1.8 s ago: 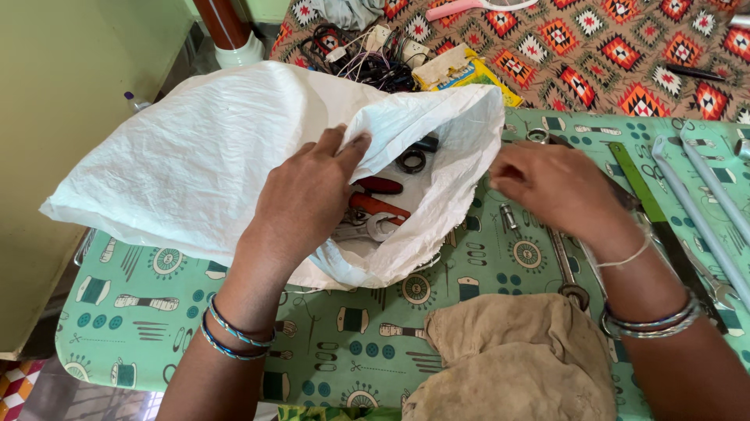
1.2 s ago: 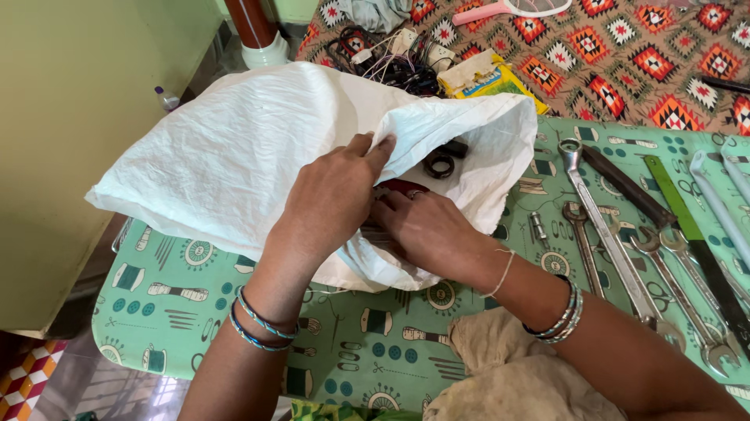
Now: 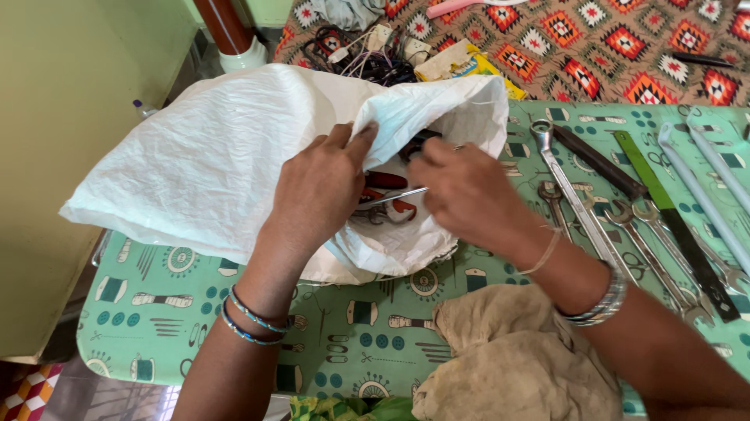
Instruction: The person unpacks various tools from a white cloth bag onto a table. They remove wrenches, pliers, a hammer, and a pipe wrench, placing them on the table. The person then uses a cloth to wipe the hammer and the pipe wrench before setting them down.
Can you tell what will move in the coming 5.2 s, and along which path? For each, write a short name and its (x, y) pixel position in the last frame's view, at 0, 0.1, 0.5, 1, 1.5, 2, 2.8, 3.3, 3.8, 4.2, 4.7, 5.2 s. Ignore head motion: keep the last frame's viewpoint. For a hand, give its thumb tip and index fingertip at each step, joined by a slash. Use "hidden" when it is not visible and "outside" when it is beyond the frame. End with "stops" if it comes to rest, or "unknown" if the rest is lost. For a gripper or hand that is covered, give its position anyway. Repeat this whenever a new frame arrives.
shiny silver open-end wrench: (398, 195) (440, 185) (556, 184) (532, 214) (534, 200) stops
small dark wrench: hidden hidden hidden hidden (366, 217) (366, 219) (522, 205) (535, 213) stops
worn steel open-end wrench: hidden hidden hidden hidden hidden hidden hidden hidden hidden (406, 199) (567, 207) (515, 214)
left hand: (355, 172)/(368, 126) (354, 167)/(365, 125) (362, 170)/(365, 122) (345, 186)/(368, 132) (339, 177)/(361, 136) (343, 182)/(362, 138) (372, 170)/(405, 135) (340, 170)/(364, 120) (339, 169)/(363, 120) (336, 181)/(363, 123) (334, 163)/(353, 145) (350, 183)/(350, 146)
right hand: (431, 192)/(423, 183) (467, 189)/(464, 177) (570, 210)/(562, 190) (524, 242)/(524, 199) (393, 223)/(381, 203) (390, 224)/(388, 206) (525, 221)/(549, 210) (387, 209)/(374, 198) (348, 198)/(352, 198) (444, 213)/(447, 195) (583, 249)/(580, 215) (515, 237)/(517, 200)

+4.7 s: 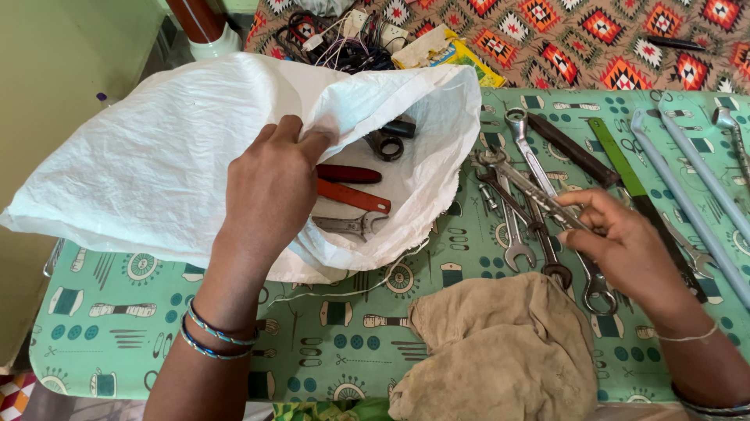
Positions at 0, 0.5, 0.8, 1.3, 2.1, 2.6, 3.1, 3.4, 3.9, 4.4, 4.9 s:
worn steel open-end wrench: (539, 196) (489, 205) (489, 211) stops
orange and black hacksaw blade: (349, 195) (349, 195) (349, 195) (335, 193) (335, 175) (565, 211) (620, 179) (597, 187) (574, 193) stops
left hand: (303, 158)/(323, 139) (321, 178)/(319, 140) (300, 164)/(323, 135) (303, 162)/(319, 130) (304, 159)/(323, 128) (311, 162)/(323, 129) (324, 166)/(328, 128) (329, 167)/(331, 128) (312, 166)/(332, 125) (311, 173)/(330, 133) (318, 176)/(333, 135)
right hand: (559, 237)/(556, 203) (492, 227)/(494, 190) (457, 196)/(460, 177) (368, 213)/(366, 184) (435, 190)/(450, 186) (676, 233)/(669, 240) (712, 253)/(703, 259) (699, 253)/(691, 252) (563, 207)/(561, 197) (359, 245)/(353, 227) (352, 224)/(341, 205)

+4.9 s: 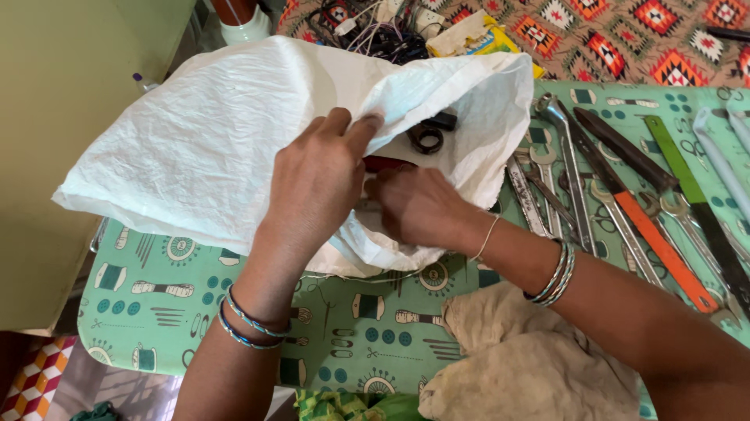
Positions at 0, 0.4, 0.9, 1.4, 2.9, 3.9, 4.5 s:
white cloth bag: (293, 156) (288, 152) (330, 149) (365, 150) (289, 148) stops
large steel open-end wrench: (368, 205) (463, 180) (705, 193) (735, 199) (723, 214) stops
left hand: (355, 161)/(373, 120) (357, 154)/(373, 114) (479, 216)/(503, 182) (484, 214)/(513, 182) (342, 139)/(361, 94) (362, 158)/(382, 91) (337, 148)/(358, 72)
right hand: (383, 212)/(373, 192) (506, 202)/(508, 186) (722, 248)/(722, 232) (737, 245)/outside (357, 180)/(356, 162) (406, 73)/(407, 69) (394, 105)/(392, 91)

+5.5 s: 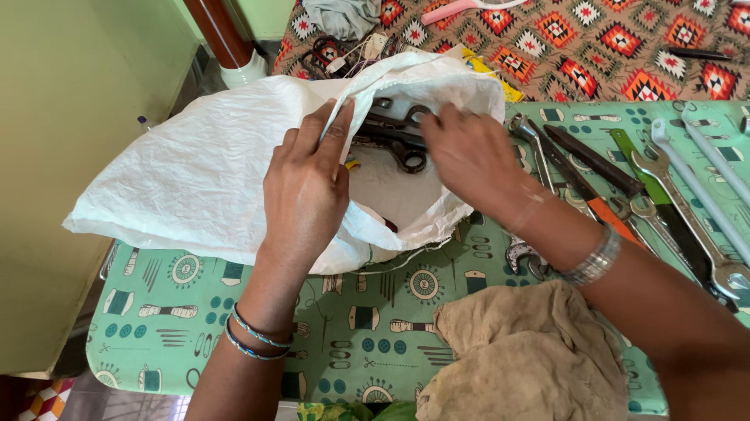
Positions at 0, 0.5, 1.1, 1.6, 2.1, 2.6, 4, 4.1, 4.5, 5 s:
white cloth bag: (288, 173) (310, 166) (322, 168) (301, 168) (293, 172) (296, 171) (288, 174) (288, 171) (313, 172) (328, 179)
long rusty flat bar: hidden (564, 196) (700, 188) (725, 196) stops
large ring spanner: hidden hidden hidden hidden hidden hidden (435, 179) (458, 184) (600, 228) (744, 201)
left hand: (332, 170)/(346, 101) (419, 198)/(437, 150) (424, 192)/(427, 145) (357, 178)/(363, 129) (335, 179)/(358, 112) (335, 176)/(356, 111) (334, 173)/(359, 109) (339, 170)/(364, 109) (420, 206)/(445, 160) (470, 258)/(513, 220)
right hand: (445, 142)/(441, 131) (658, 268)/(646, 241) outside (549, 210)/(549, 180) (379, 162)/(371, 144) (356, 167)/(357, 153) (458, 204)/(466, 179) (493, 222)/(499, 200) (613, 285)/(621, 258) (734, 268)/outside

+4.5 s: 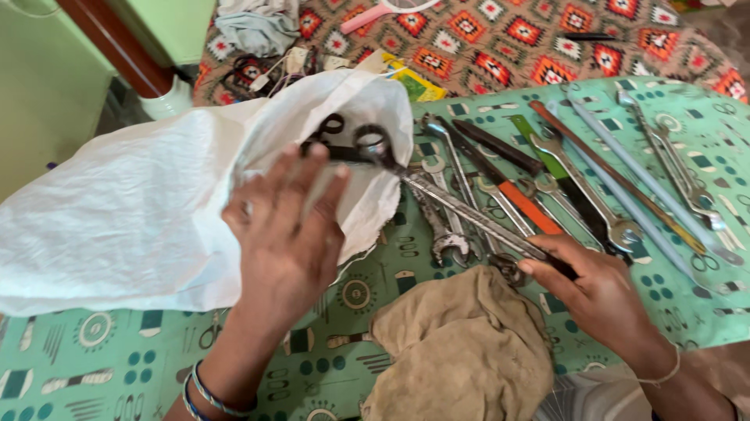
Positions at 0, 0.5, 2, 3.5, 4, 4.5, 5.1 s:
white cloth bag: (205, 201) (224, 205) (190, 209) (174, 214) (196, 210) (194, 210) (185, 207)
large ring spanner: (480, 220) (622, 173) (601, 183) stops
small yellow packet: (269, 188) (269, 188) hidden hidden (480, 148) (546, 199) (546, 199)
red-handled pipe wrench: (297, 244) (297, 244) (297, 244) (297, 244) (297, 244) (297, 244) (269, 238)
left hand: (327, 220)/(339, 171) (390, 262)/(420, 220) (290, 211)/(280, 188) (265, 223)/(271, 166) (283, 208)/(286, 169) (307, 221)/(300, 182) (242, 210)/(243, 153)
right hand: (527, 267)/(532, 240) (630, 234)/(649, 221) (528, 205)/(525, 183) (264, 188)/(262, 181) (523, 128)/(519, 122) (543, 156)/(545, 146) (293, 247)/(290, 225)

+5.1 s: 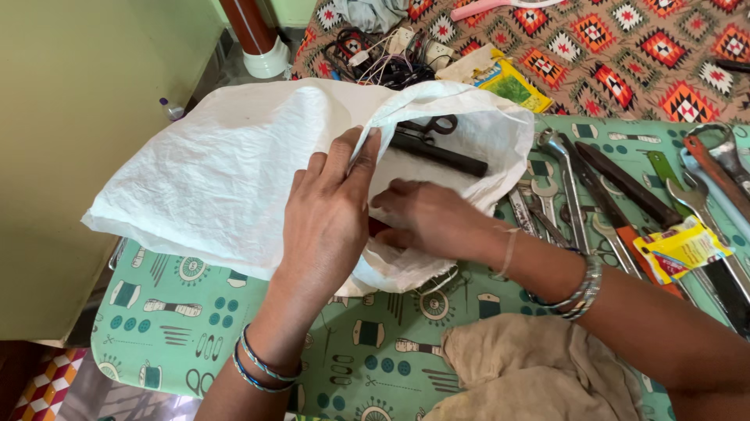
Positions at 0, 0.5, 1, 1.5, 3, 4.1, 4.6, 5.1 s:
white cloth bag: (307, 181) (302, 186) (299, 189) (300, 188) (304, 176) (275, 193) (267, 195) (268, 209)
red-handled pipe wrench: (377, 227) (384, 213) (390, 200) (550, 236) (595, 220) (476, 217) (487, 255) hidden
black-handled hammer: (436, 153) (436, 153) (436, 153) (436, 153) (436, 153) (436, 153) (436, 153) (362, 184)
left hand: (354, 193)/(369, 134) (358, 193)/(373, 137) (359, 192)/(376, 133) (380, 195)/(395, 136) (266, 162)/(288, 114) (181, 184)/(208, 130) (222, 180)/(238, 121) (263, 193)/(279, 121)
right hand: (384, 237)/(383, 213) (356, 213)/(364, 203) (404, 218)/(418, 201) (596, 299)/(613, 287) (626, 298)/(610, 293) (487, 274)/(496, 251) (496, 293)/(508, 254) (420, 234)/(402, 214)

